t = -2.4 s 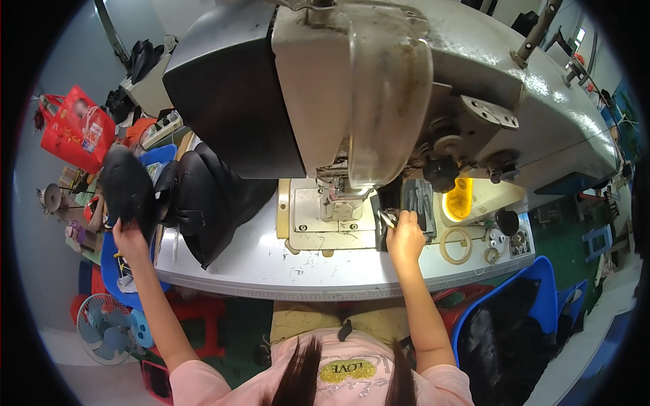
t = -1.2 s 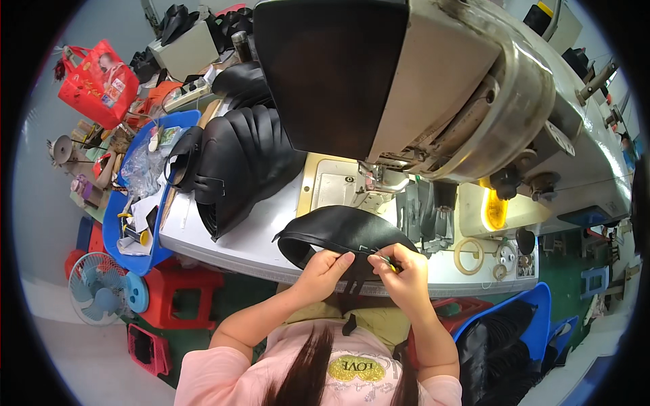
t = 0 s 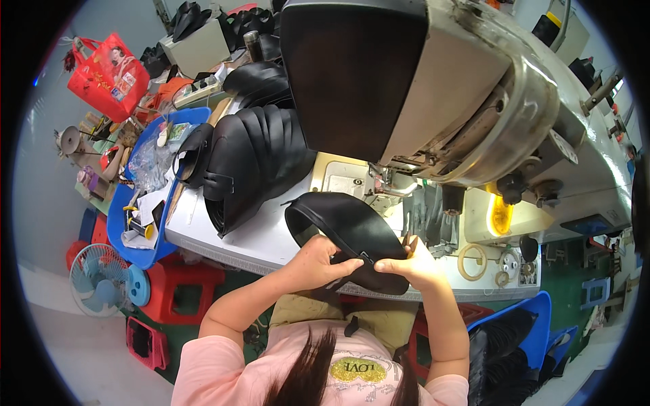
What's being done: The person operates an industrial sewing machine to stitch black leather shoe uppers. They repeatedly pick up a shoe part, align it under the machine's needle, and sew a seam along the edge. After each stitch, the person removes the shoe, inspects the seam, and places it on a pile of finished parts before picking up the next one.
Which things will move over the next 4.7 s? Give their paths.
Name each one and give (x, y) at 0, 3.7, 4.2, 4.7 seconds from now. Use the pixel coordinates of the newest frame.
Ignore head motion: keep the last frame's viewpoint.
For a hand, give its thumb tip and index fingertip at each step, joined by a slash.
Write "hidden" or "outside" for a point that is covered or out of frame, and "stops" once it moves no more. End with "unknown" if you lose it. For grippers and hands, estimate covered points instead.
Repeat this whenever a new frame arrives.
black leather shoe upper with strap: (347, 239) hidden hidden (366, 231)
right hand: (377, 263)/(378, 245) (544, 263)/(545, 251) (541, 260)/(540, 248) (624, 226)/(623, 228)

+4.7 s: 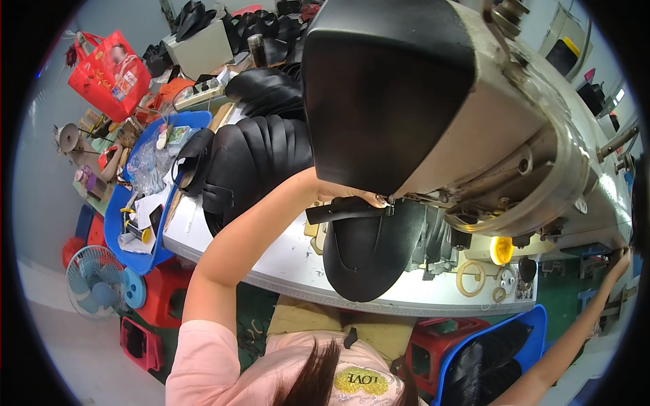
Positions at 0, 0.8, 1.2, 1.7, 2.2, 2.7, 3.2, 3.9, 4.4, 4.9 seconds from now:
black leather shoe upper with strap: (370, 249) (340, 241) (335, 265) (328, 259) (351, 272) (331, 251) (336, 250) (363, 256) stops
metal thread snips: hidden hidden (361, 301) (376, 292) (423, 247) (387, 292) (382, 297) hidden hidden hidden
left hand: (379, 203)/(388, 188) (346, 274)/(355, 253) (339, 306)/(329, 305) (321, 291)/(324, 280) (330, 289)/(342, 280) (309, 275)/(330, 266) (309, 272)/(329, 259) (341, 319)/(347, 312) (345, 298)/(355, 292) (343, 297)/(351, 291)
right hand: (623, 245)/(621, 246) (403, 279)/(400, 271) (361, 309)/(367, 299) (380, 298)/(385, 286) (397, 251)/(410, 231) (363, 290)/(363, 293) (358, 292)/(370, 285) (367, 289)/(370, 269) stops

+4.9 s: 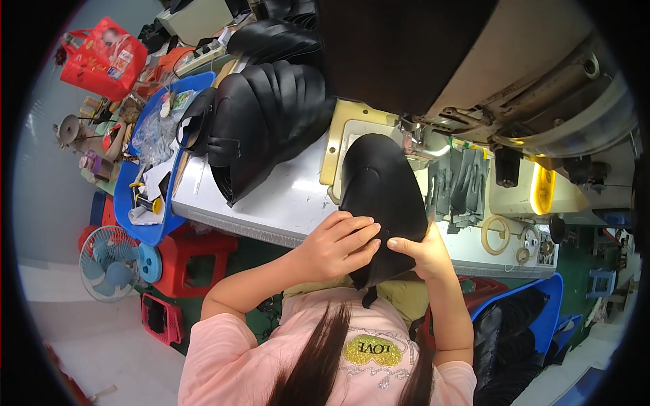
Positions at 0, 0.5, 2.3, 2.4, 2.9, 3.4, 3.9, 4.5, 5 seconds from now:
black leather shoe upper with strap: (383, 203) (378, 185) (412, 180) stops
left hand: (364, 250)/(372, 244) (367, 220)/(376, 212) (394, 140)/(395, 139) (394, 139)/(395, 139) (393, 139)/(399, 138) (395, 139)/(396, 138) (401, 153)/(406, 148) (399, 152)/(406, 147) (395, 148)/(400, 146)
right hand: (390, 243)/(391, 214) (392, 207)/(395, 174) unknown

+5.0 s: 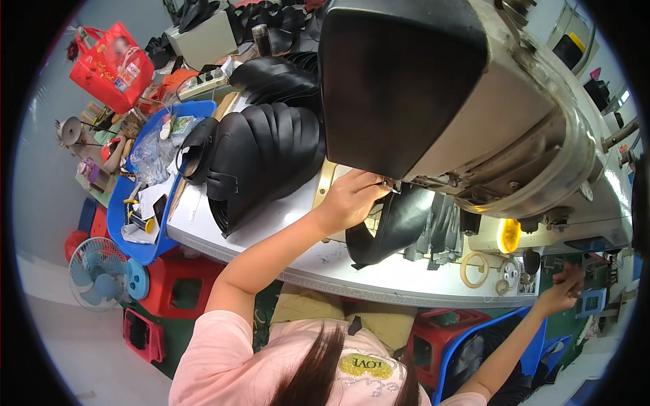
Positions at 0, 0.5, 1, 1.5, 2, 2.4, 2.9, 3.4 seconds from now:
black leather shoe upper with strap: (394, 223) (367, 244) (329, 256) (196, 193) (246, 167) (245, 164) (254, 156) (243, 161)
metal thread snips: hidden hidden (363, 237) (393, 255) (380, 266) stops
nested stack of black shoe uppers: (262, 160) (262, 160) (262, 160) (262, 160) (262, 160) (262, 160) (265, 148) (235, 130)
left hand: (380, 193)/(385, 192) (335, 220)/(345, 210) (329, 238)/(332, 227) (175, 208)/(175, 210) (239, 209)/(237, 195) (257, 229)/(237, 209) (274, 214)/(256, 173) (282, 221)/(273, 204)
right hand: (578, 272)/(572, 265) (465, 261)/(472, 243) (361, 243)/(374, 235) (387, 257)/(399, 254) (375, 267)/(385, 263) (380, 266)/(388, 263) (375, 268)/(385, 263) (376, 271)/(385, 267)

